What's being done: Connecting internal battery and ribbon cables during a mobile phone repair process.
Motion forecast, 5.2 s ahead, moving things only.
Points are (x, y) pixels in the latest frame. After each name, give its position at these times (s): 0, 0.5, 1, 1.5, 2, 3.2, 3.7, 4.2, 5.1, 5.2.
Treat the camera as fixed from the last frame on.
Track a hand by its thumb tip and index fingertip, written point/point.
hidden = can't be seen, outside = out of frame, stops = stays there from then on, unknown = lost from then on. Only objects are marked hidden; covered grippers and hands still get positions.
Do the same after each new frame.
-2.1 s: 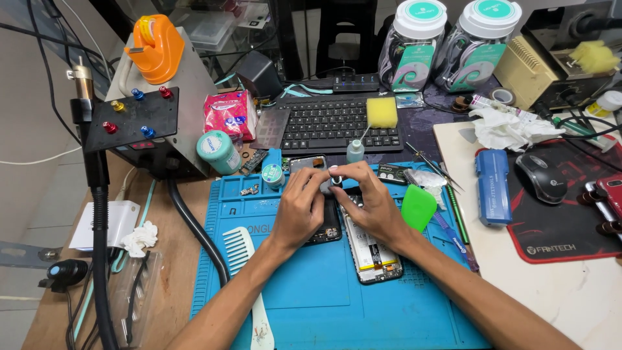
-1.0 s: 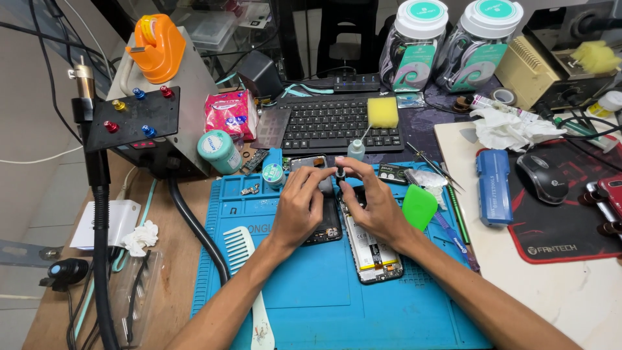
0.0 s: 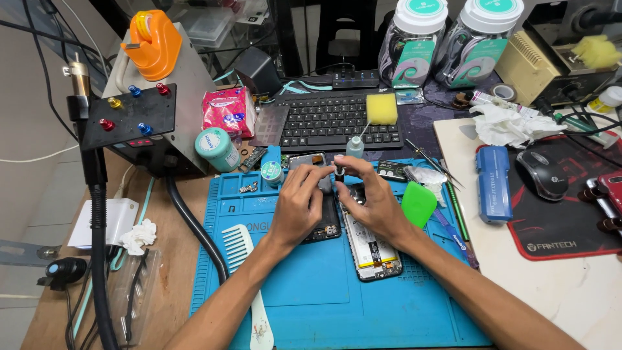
small black precision screwdriver: (340, 171) (342, 169) (340, 172) (343, 170) (361, 159) (375, 151) (392, 157) (380, 168) (383, 174) (382, 175)
left hand: (313, 181)/(335, 170) (313, 181)/(337, 169) (314, 181)/(335, 170) (316, 178)/(338, 168) (339, 188)/(340, 177) (331, 199)/(328, 202) (341, 206)/(341, 196) (344, 206)/(345, 191) (349, 208)/(352, 190) (350, 209)/(353, 190)
right hand: (339, 185)/(338, 156) (343, 182)/(342, 153) (341, 183)/(338, 157) (346, 178)/(346, 151) (355, 169)/(378, 137) (371, 161)/(399, 128) (387, 154)/(397, 118) (389, 174)/(370, 157) (378, 205)/(373, 188) (378, 206)/(371, 192)

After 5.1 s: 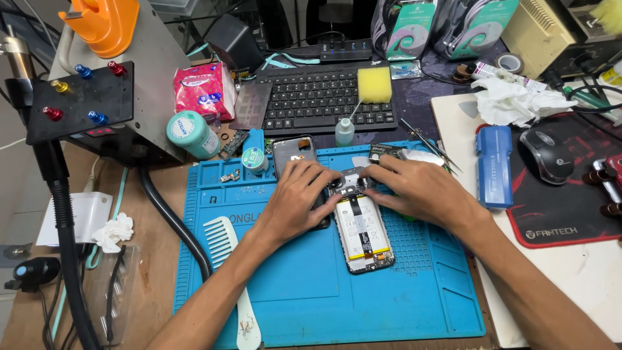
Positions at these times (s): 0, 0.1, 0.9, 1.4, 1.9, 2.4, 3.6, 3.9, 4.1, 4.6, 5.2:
small black precision screwdriver: (375, 158) (375, 160) hidden hidden (352, 175) (346, 179) (335, 169) (341, 168) (343, 169) (345, 174) (336, 187)
left hand: (339, 196)/(342, 177) (340, 197)/(343, 177) (343, 208)/(343, 174) (343, 206)/(341, 162) (348, 213)/(344, 168) (346, 211)/(343, 173) (336, 191)/(330, 173) (342, 204)/(335, 174) (343, 209)/(338, 172) (344, 213)/(340, 171) (341, 203)/(334, 176)
right hand: (369, 193)/(364, 175) (370, 193)/(363, 178) (369, 197)/(361, 189) (361, 183)/(342, 170) (345, 186)/(362, 167) (340, 189)/(355, 173) (332, 182)/(332, 153) (339, 186)/(343, 155) (342, 184)/(351, 153) (340, 187)/(351, 160) (327, 199)/(332, 183)

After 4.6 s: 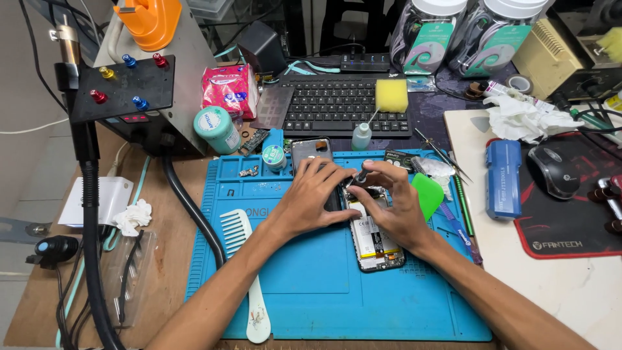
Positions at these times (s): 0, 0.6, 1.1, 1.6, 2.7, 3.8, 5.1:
small black precision screwdriver: (362, 175) (354, 186) (359, 183) (356, 180) (359, 178) (358, 180) (352, 182)
left hand: (357, 214)/(356, 173) (355, 204)/(349, 178) (359, 203)/(356, 178) (357, 203)/(348, 185) (359, 205)/(352, 181) (363, 206)/(352, 186) (355, 201)/(343, 181)
right hand: (356, 188)/(369, 162) (344, 197)/(351, 181) (359, 186)/(367, 178) (355, 188)/(365, 175) (357, 184)/(367, 174) (359, 187)/(362, 175) (353, 192)/(355, 167)

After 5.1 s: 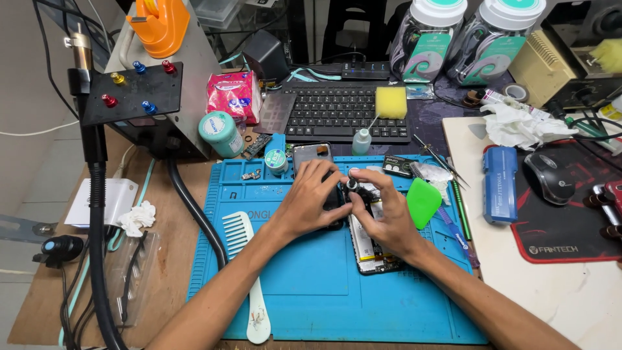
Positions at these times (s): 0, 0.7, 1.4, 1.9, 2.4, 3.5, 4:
small black precision screwdriver: (352, 186) (367, 177) (381, 169) (386, 167) (384, 169) (384, 167) (397, 161)
left hand: (355, 204)/(343, 185) (347, 196)/(346, 193) (348, 194)/(349, 192) (344, 202)/(348, 198) (326, 219)/(326, 218) (329, 235)/(333, 224) (341, 223)/(342, 216)
right hand: (353, 195)/(355, 171) (363, 189)/(381, 162) (376, 179)/(401, 151) (380, 177)/(405, 150) (376, 179)/(400, 151) (375, 179)/(398, 150) (394, 172)/(413, 141)

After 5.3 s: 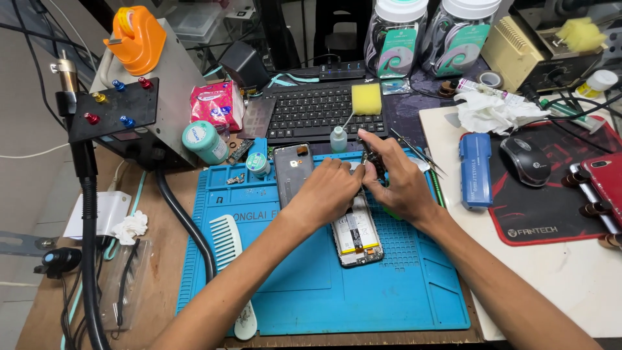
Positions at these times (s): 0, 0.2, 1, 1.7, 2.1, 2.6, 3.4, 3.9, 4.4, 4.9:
small black precision screwdriver: (368, 155) (370, 155) (369, 151) (379, 170) (382, 165) (377, 168) (381, 152) (337, 141) (324, 143) (320, 149)
black motherboard cover plate: hidden hidden (350, 166) (333, 161) (341, 156) (337, 163) (338, 154) (301, 155) (296, 154) (295, 158)
left hand: (346, 200)/(358, 171) (349, 201)/(359, 175) (334, 172)/(351, 157) (320, 159)/(314, 152) (287, 145)/(288, 135) (279, 151)/(294, 141) (290, 144)/(303, 130) (298, 132)/(298, 144) (298, 149)/(301, 144) (299, 153)/(300, 147)
right hand: (371, 162)/(361, 133) (373, 162)/(365, 130) (373, 161)/(371, 127) (355, 162)/(354, 158) (366, 156)/(363, 155) (360, 159)/(359, 155) (359, 151)/(356, 142) (319, 150)/(317, 144) (309, 149)/(307, 140) (307, 154)/(305, 142)

